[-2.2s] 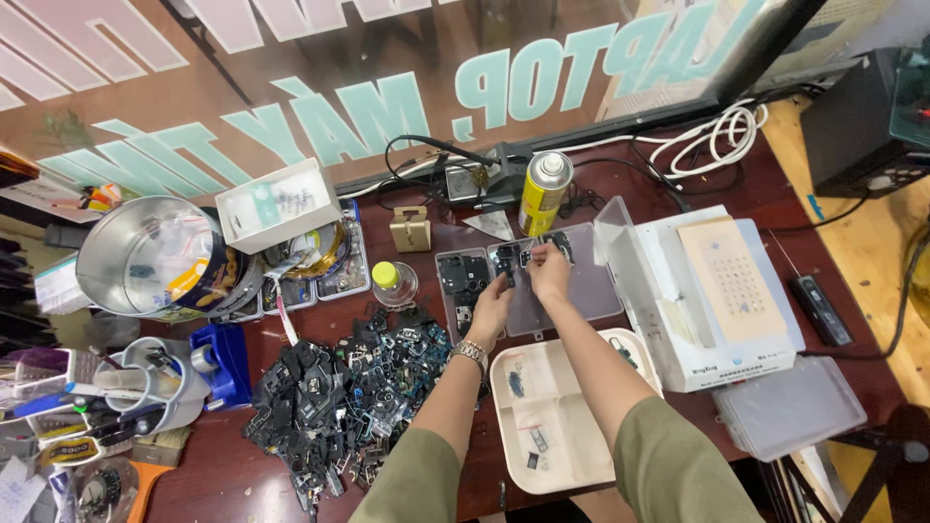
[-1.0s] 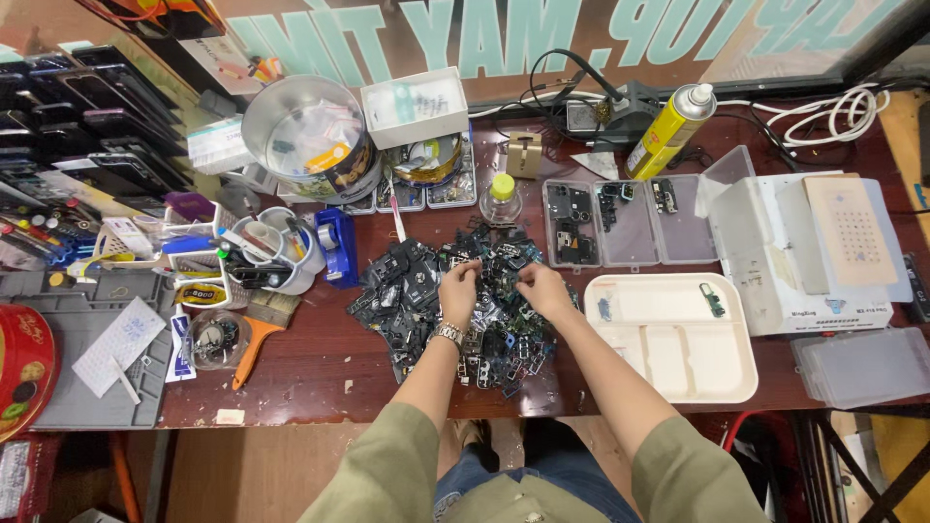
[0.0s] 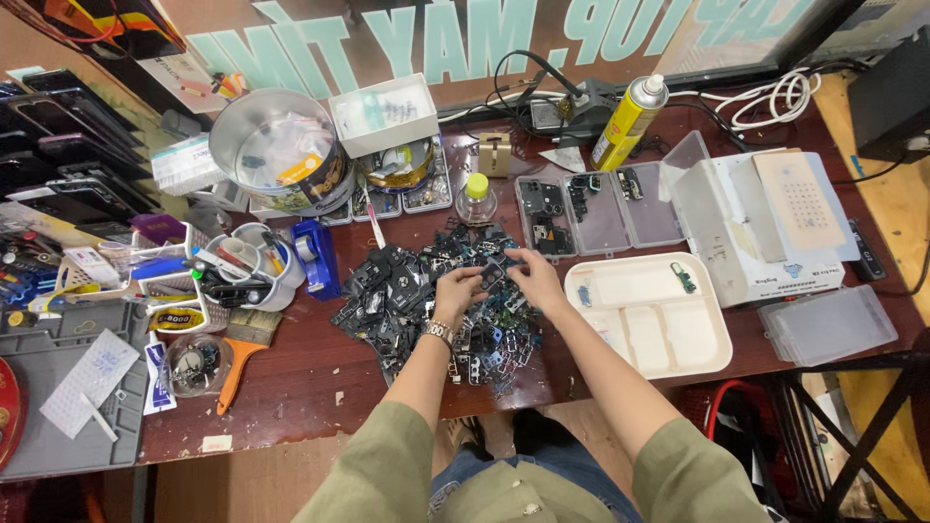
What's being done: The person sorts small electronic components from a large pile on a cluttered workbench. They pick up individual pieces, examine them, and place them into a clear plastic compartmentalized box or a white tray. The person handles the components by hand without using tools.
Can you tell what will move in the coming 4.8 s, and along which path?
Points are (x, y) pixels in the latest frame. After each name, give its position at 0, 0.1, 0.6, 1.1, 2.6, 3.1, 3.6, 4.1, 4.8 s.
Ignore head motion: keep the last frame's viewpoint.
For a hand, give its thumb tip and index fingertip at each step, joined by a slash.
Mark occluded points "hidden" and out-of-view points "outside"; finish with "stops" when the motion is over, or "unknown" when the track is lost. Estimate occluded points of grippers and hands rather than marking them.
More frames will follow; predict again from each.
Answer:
black camera lens cover: (494, 272) (493, 268) (508, 271) (577, 235) (577, 206) stops
small blue metal bracket: hidden hidden hidden hidden hidden hidden (516, 282) (530, 278) (618, 270)
left hand: (480, 278)/(483, 272) (482, 280)/(486, 273) (498, 275)/(499, 268) (562, 236)/(560, 228) (457, 260)/(462, 256) (458, 281)/(460, 277) (463, 291)/(467, 287) (504, 270)/(503, 266) (577, 278)/(580, 273)
right hand: (509, 272)/(506, 254) (506, 274)/(503, 257) (518, 279)/(515, 266) (590, 239)/(588, 234) (503, 264)/(501, 254) (501, 303)/(504, 292) (513, 289)/(513, 286) (539, 273)/(524, 267) (610, 276)/(610, 273)

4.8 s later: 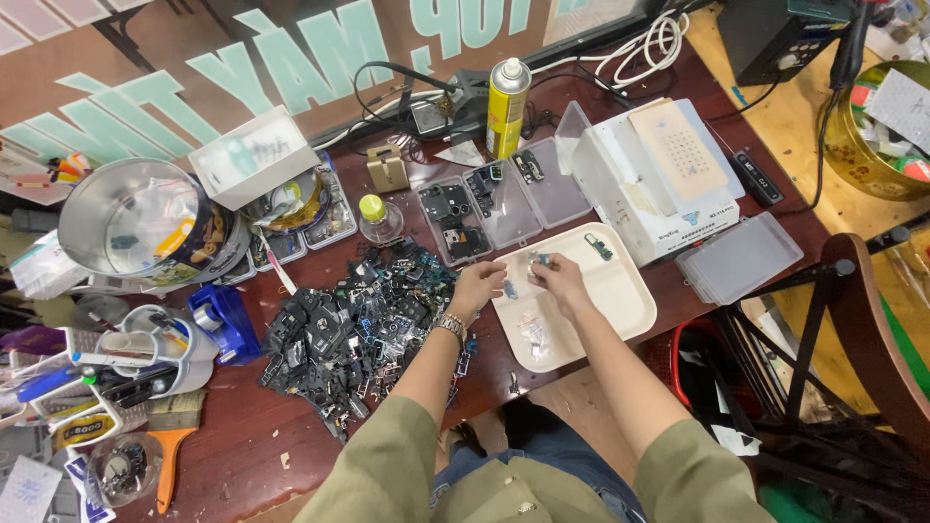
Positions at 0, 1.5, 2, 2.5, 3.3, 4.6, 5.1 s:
small blue metal bracket: (539, 259) (557, 250) (554, 255) stops
tiny dark ring-shaped part: hidden hidden hidden hidden hidden (403, 294) (457, 229)
left hand: (501, 277)/(504, 270) (533, 255)/(536, 249) (479, 259)/(486, 253) (369, 320)/(370, 315) (373, 333)/(374, 326) (391, 270)/(395, 267) (440, 246)/(446, 245)
right hand: (534, 266)/(533, 262) (559, 255)/(558, 251) (520, 255)/(523, 245) (417, 324)/(412, 313) (396, 351)/(389, 325) (419, 296)/(417, 297) (453, 229)/(459, 229)

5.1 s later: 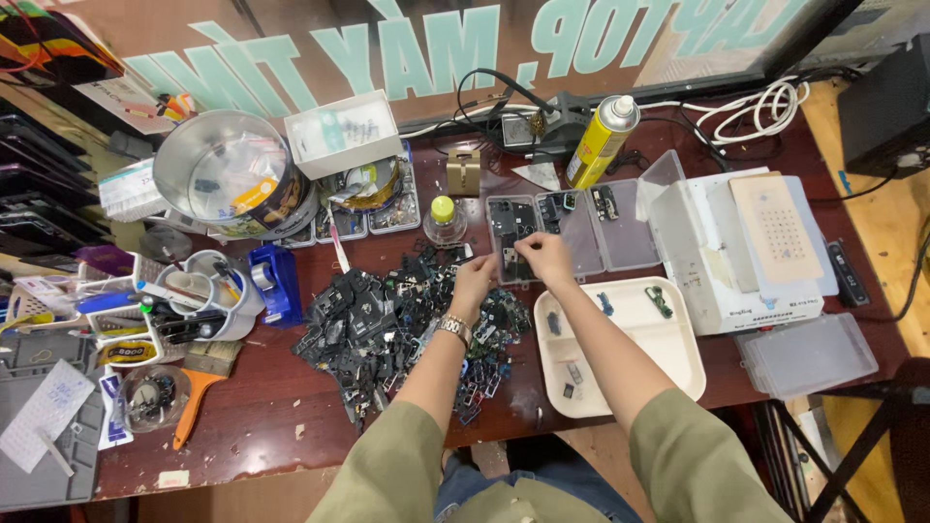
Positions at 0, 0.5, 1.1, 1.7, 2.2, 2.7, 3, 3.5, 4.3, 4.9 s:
tiny dark ring-shaped part: (519, 247) (553, 221) (568, 221) stops
black square part with silver edge: hidden hidden hidden hidden hidden hidden hidden (457, 277) (466, 242) (500, 242)
left hand: (495, 259)/(501, 259) (522, 240)/(526, 236) (538, 253)/(542, 246) (443, 303)/(444, 295) (438, 317)/(436, 308) (437, 305)/(435, 296) (438, 294)/(436, 285) (437, 279)/(438, 272) (470, 250)/(472, 254) (497, 244)/(502, 246)
right hand: (513, 245)/(518, 246) (550, 223)/(551, 210) (569, 229)/(569, 217) (481, 314)/(478, 308) (462, 316)/(473, 313) (481, 289)/(486, 282) (463, 288)/(472, 273) (464, 291)/(466, 270) (478, 245)/(478, 245) (521, 228)/(509, 233)

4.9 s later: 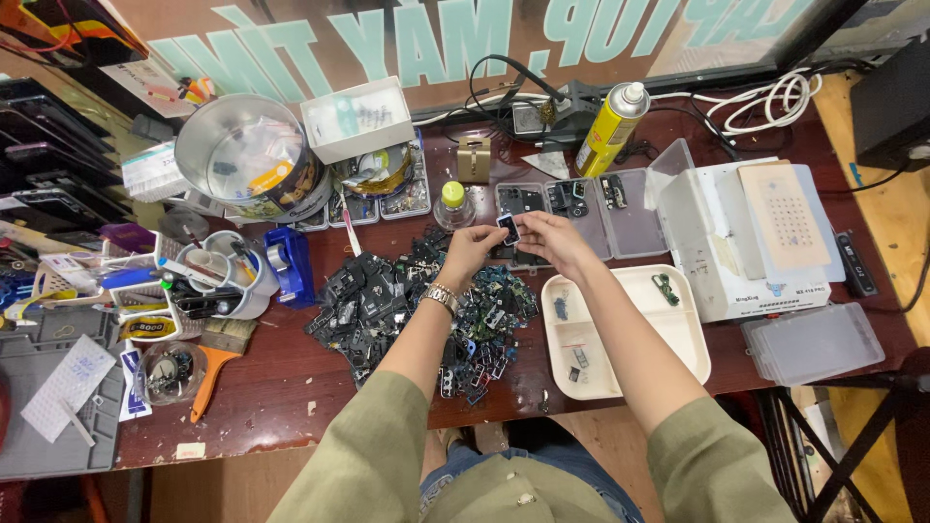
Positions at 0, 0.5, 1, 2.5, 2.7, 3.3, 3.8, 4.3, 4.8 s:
black square part with silver edge: (507, 230) (529, 229) (560, 240) (575, 205) stops
flat black plastic cover plate: hidden hidden hidden hidden hidden hidden (430, 279) (455, 274) (456, 263)
left hand: (504, 232)/(509, 235) (517, 234)/(525, 236) (547, 239)/(546, 233) (416, 280)/(420, 274) (393, 296)/(396, 289) (413, 295)/(412, 288) (430, 288)/(428, 279) (442, 273)/(444, 268) (457, 263)/(467, 261)
right hand: (528, 218)/(517, 222) (536, 227)/(534, 225) (559, 249)/(561, 239) (459, 295)/(457, 280) (437, 303)/(431, 283) (455, 286)/(467, 274) (482, 280)/(478, 270) (465, 277)/(464, 272) (466, 271)/(461, 260)

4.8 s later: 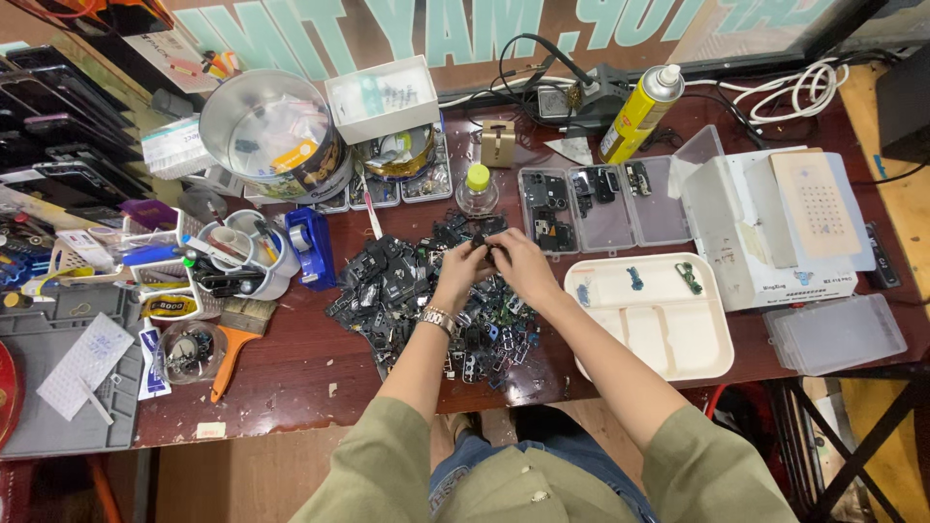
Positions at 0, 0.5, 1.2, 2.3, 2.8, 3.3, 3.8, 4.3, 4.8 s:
flat black plastic cover plate: (485, 245) (496, 235) (527, 233) (582, 215) (587, 208) stops
black rectangular silver-framed part: hidden hidden hidden hidden hidden hidden hidden (528, 267) (544, 251)
left hand: (486, 246)/(495, 244) (494, 240)/(499, 224) (526, 242)/(534, 216) (580, 250)/(577, 228) (573, 235)/(569, 225) (481, 249)/(485, 242) (483, 270)/(486, 265) (481, 283)/(489, 273) (509, 253)/(507, 244)
right hand: (498, 253)/(492, 242) (521, 245)/(516, 236) (576, 229)/(575, 222) (595, 223)/(598, 220) (594, 217)/(591, 214) (517, 255)/(511, 250) (531, 310)/(514, 297) (537, 271)/(531, 263) (552, 257)/(546, 248)

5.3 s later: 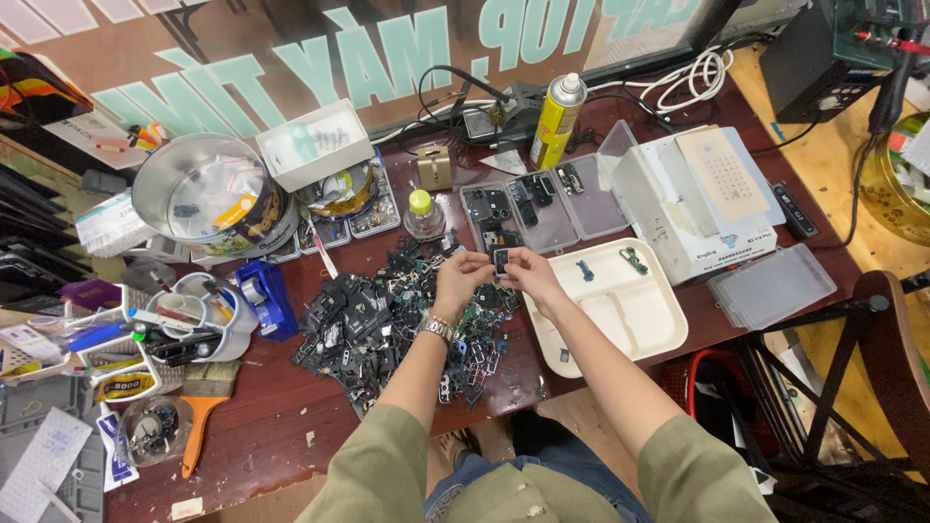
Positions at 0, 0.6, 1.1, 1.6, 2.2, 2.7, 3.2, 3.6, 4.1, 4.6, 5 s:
black rectangular silver-framed part: (500, 261) (561, 223) (543, 214) stops
small shiny metal frame: hidden hidden hidden hidden hidden (358, 321) (373, 302) (374, 288) (396, 284) (413, 272) (436, 260)
left hand: (490, 267)/(487, 260) (541, 239)/(533, 232) (533, 240)/(523, 228) (515, 247)/(518, 241) (390, 299)/(390, 295) (368, 338)/(361, 320) (364, 311)/(362, 299) (364, 299)/(365, 290) (387, 289)/(384, 278) (397, 278)/(401, 272) (421, 261)/(425, 259)
right hand: (506, 266)/(502, 258) (559, 230)/(560, 224) (556, 212)/(555, 203) (531, 231)/(527, 227) (433, 279)/(428, 276) (418, 299)/(413, 297) (392, 305)/(387, 299) (394, 294)/(389, 292) (409, 282)/(400, 273) (424, 270)/(414, 264) (445, 263)/(445, 257)

